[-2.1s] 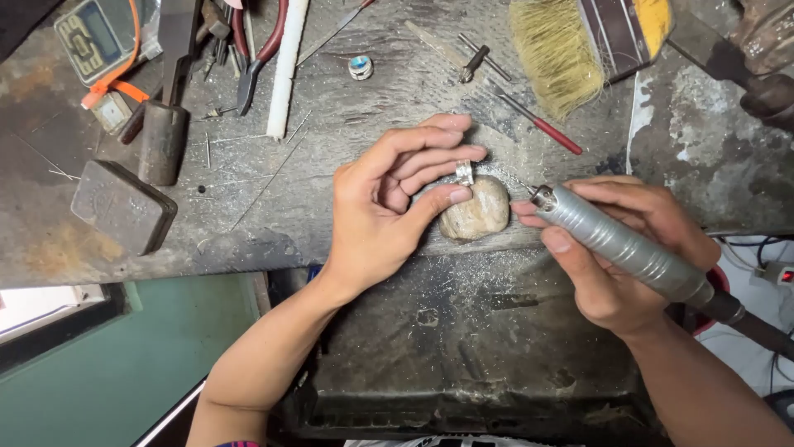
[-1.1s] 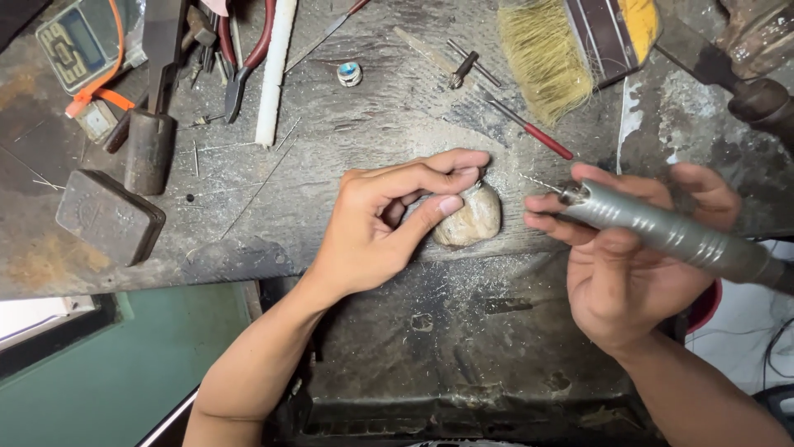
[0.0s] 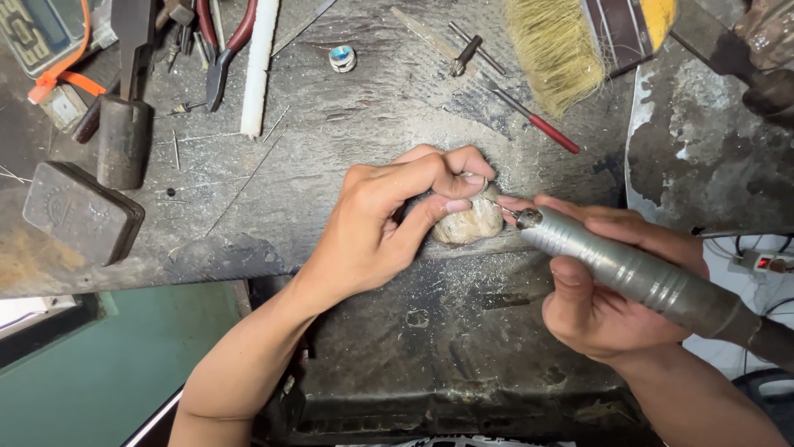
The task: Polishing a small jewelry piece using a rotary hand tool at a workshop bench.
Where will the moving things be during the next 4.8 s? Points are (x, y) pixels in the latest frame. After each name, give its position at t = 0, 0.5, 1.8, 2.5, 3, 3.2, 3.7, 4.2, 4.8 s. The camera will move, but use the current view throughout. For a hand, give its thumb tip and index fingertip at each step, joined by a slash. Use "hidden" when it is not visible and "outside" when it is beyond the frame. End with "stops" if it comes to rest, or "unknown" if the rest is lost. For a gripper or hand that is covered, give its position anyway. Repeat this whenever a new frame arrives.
right hand: (553, 254)/(583, 213) (559, 250)/(604, 213) (537, 250)/(580, 219) (546, 245)/(577, 207) (545, 246)/(587, 206) (546, 245)/(593, 206) (542, 248)/(584, 212) (532, 255)/(574, 216) (528, 255)/(561, 212)

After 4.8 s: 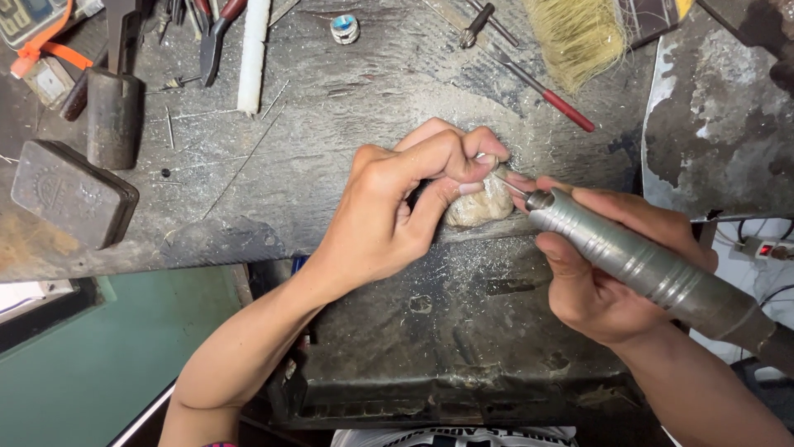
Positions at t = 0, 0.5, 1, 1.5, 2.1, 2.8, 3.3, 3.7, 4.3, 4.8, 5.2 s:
silver rotary tool handpiece: (639, 262) (636, 263) (633, 267) (674, 257) (646, 264) (641, 265) (636, 270) (634, 272) (671, 270) (668, 248) (678, 235)
left hand: (464, 171)/(474, 183) (466, 170)/(471, 186) (472, 174)/(478, 183) (474, 172)/(462, 187) (478, 170)/(478, 178) (472, 170)/(463, 188) (472, 169)/(459, 194) (472, 170)/(465, 192) (485, 173)/(476, 179) (478, 171)/(480, 138) (473, 176)/(472, 133)
right hand: (540, 239)/(576, 193) (534, 237)/(566, 189) (528, 240)/(576, 191) (587, 233)/(617, 187) (569, 241)/(591, 205) (566, 241)/(592, 203) (546, 243)/(577, 200) (539, 241)/(578, 198) (568, 240)/(594, 202) (590, 228)/(627, 184) (595, 213)/(636, 180)

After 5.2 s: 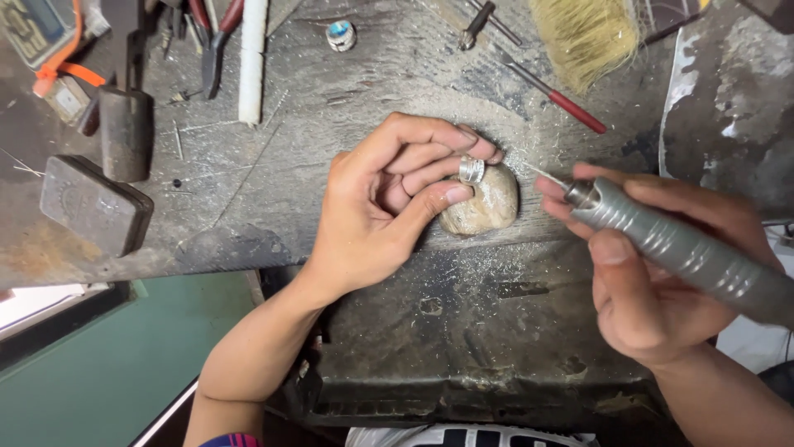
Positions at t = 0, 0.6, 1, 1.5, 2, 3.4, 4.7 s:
silver rotary tool handpiece: (690, 252) (685, 72) (362, 3) outside (717, 151) (637, 301) (652, 295)
plain silver ring: (470, 170) (449, 179) (435, 178) (438, 178) (465, 182) (478, 173) (484, 175)
left hand: (468, 190)/(465, 146) (451, 196)/(448, 152) (433, 193)/(450, 163) (436, 190)/(450, 167) (457, 188)/(472, 167) (457, 178)/(460, 196) (467, 182)/(450, 201)
right hand: (601, 225)/(645, 191) (575, 67)/outside (284, 60)/(280, 8) outside (639, 156)/(694, 79) (536, 253)/(573, 214) (542, 249)/(578, 212)

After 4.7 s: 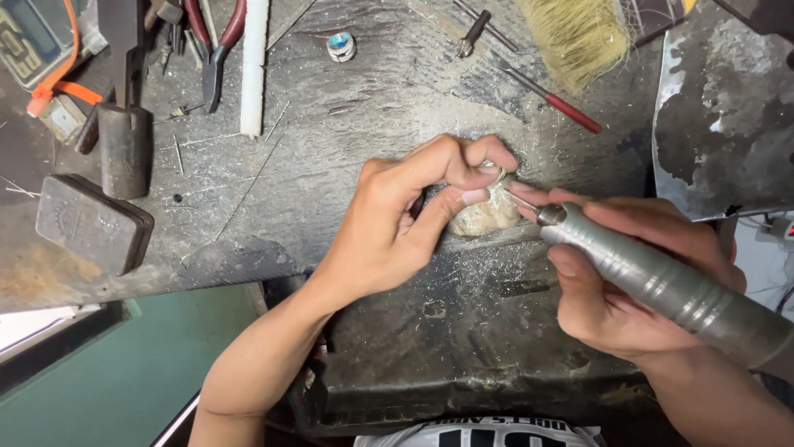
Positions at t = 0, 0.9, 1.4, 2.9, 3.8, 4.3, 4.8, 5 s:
silver rotary tool handpiece: (661, 283) (652, 279) (639, 291) (629, 294) (650, 282) (641, 285) (665, 294) (658, 285)
left hand: (476, 183)/(461, 201) (477, 182)/(466, 202) (475, 184)/(471, 203) (469, 182)/(474, 199) (475, 185)/(445, 208) (471, 182)/(459, 204) (481, 188)/(471, 187) (476, 188)/(478, 158)
right hand: (551, 244)/(585, 207) (537, 242)/(575, 207) (520, 249)/(565, 210) (518, 253)/(561, 213) (538, 244)/(585, 201) (523, 248)/(567, 206) (553, 255)/(593, 212) (554, 255)/(588, 207)

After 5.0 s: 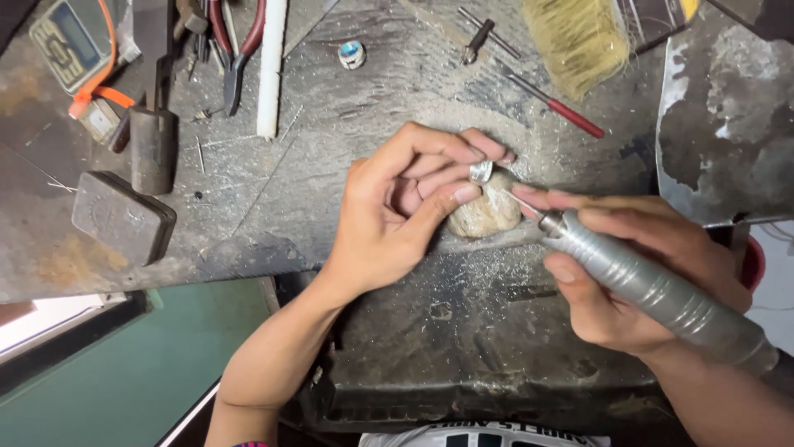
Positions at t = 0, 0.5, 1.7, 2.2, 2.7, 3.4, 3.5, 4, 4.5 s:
silver rotary tool handpiece: (654, 288) (646, 277) (637, 275) (636, 270) (641, 260) (628, 266) (627, 268) (631, 264) (634, 268)
plain silver ring: (481, 173) (480, 173) (467, 155) (468, 158) (462, 162) (460, 174) (460, 174) (458, 172) (446, 180)
left hand: (475, 188)/(476, 160) (475, 189)/(471, 151) (450, 168)/(462, 130) (452, 172)/(463, 133) (466, 191)/(443, 116) (466, 210)/(440, 128) (467, 211)/(442, 127) (471, 214)/(442, 130) (473, 216)/(436, 146)
right hand: (552, 257)/(586, 209) (546, 261)/(577, 207) (549, 272)/(573, 201) (545, 266)/(570, 198) (550, 234)/(577, 188) (542, 251)/(567, 200) (540, 251)/(566, 203) (542, 251)/(568, 203) (548, 253)/(570, 201)

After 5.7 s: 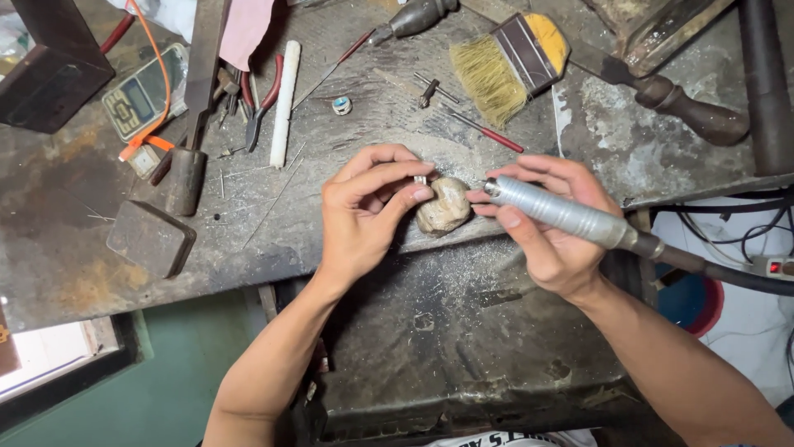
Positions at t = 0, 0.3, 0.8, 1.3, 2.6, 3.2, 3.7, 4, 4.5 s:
silver rotary tool handpiece: (560, 212) (586, 181) (573, 185) (566, 190) (556, 204) (557, 199) (556, 205) (530, 237) (523, 244)
plain silver ring: (421, 180) (427, 178) (400, 180) (389, 194) stops
white wax stick: (284, 104) (284, 104) (284, 104) (284, 104) (284, 104) (284, 104) (297, 113) (414, 173) (416, 178)
left hand: (432, 191)/(430, 168) (428, 190)/(418, 150) (406, 189)/(402, 165) (439, 287)/(444, 278) (457, 297)/(470, 278) (320, 211)/(350, 212) (319, 169)/(329, 170) (420, 239)/(424, 209) (418, 243)/(422, 216)
right hand: (500, 206)/(516, 160) (545, 187)/(562, 152) (531, 191)/(547, 148) (534, 196)/(542, 152) (522, 209)/(530, 170) (520, 209)/(527, 167) (517, 212)/(529, 171) (495, 241)/(495, 207) (486, 252)/(485, 222)

